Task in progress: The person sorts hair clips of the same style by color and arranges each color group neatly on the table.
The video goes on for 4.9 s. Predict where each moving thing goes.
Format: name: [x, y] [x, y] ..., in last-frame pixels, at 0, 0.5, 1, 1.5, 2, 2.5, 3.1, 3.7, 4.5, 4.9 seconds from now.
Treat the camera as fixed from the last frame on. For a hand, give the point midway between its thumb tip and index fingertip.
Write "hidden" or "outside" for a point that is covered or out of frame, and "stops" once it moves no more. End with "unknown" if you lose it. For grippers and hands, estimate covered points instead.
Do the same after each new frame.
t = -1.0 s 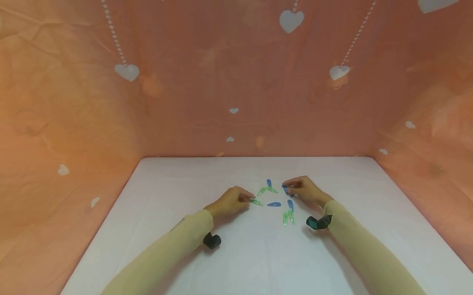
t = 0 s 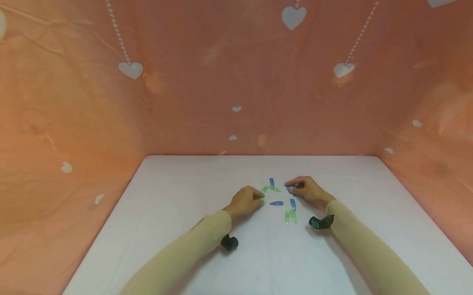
green snap hair clip: [262, 198] [261, 196] [260, 196] [262, 195] [251, 190] [232, 185] [222, 185] [215, 185] [213, 189] [213, 188]
left hand: [261, 200] [262, 198] [259, 197] [258, 196] [247, 192] [229, 187] [219, 186] [213, 185] [211, 190] [211, 190]

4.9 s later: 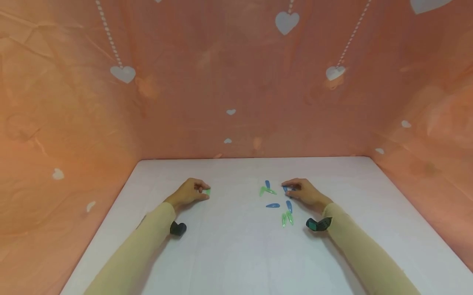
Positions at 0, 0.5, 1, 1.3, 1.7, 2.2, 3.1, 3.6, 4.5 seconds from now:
green snap hair clip: [271, 191] [271, 191] [271, 191] [270, 191] [269, 191] [257, 186] [232, 188] [221, 188] [213, 192]
right hand: [281, 190] [280, 182] [271, 188] [269, 189] [268, 189] [254, 187] [229, 190] [218, 190] [210, 193]

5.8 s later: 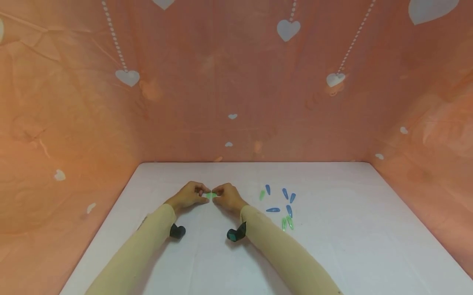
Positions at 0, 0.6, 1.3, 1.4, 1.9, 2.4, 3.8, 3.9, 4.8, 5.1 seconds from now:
green snap hair clip: [262, 194] [262, 194] [262, 194] [262, 194] [262, 194] [263, 196] [233, 192] [231, 192] [218, 194] [218, 195]
right hand: [210, 197] [214, 191] [233, 185] [236, 184] [251, 183] [258, 193] [231, 193] [228, 193] [216, 195] [216, 196]

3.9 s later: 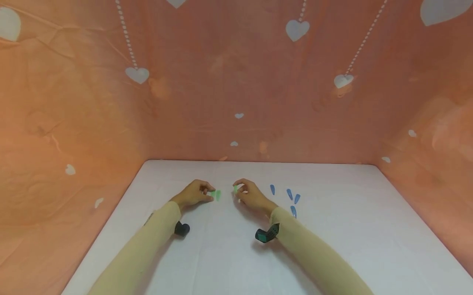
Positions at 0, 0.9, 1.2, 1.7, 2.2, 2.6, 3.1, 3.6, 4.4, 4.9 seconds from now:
green snap hair clip: [235, 189] [222, 191] [223, 192] stops
right hand: [232, 191] [220, 192] [220, 194] [220, 194] [220, 195] [220, 195] [220, 193] [224, 190] [237, 191] [251, 193]

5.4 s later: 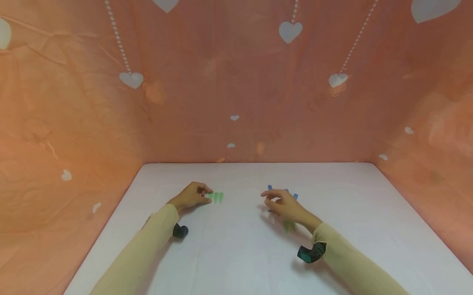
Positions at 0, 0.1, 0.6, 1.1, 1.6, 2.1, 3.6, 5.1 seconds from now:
green snap hair clip: [291, 222] [291, 222] [291, 222] [291, 222] [291, 222] [289, 222] [264, 206] [228, 195]
right hand: [261, 200] [264, 202] [281, 215] [288, 218] [288, 221] [287, 223] [261, 207] [227, 195]

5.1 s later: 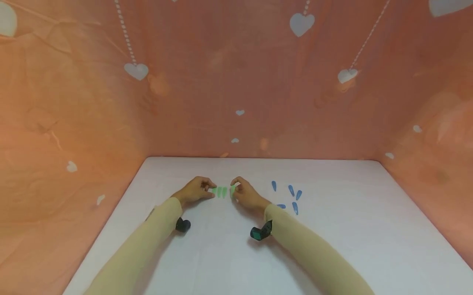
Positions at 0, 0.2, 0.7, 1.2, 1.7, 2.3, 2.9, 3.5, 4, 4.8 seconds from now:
right hand: [230, 191] [227, 191] [227, 192] [227, 192] [227, 192] [228, 190] [247, 180] [267, 198] [283, 217] [283, 222]

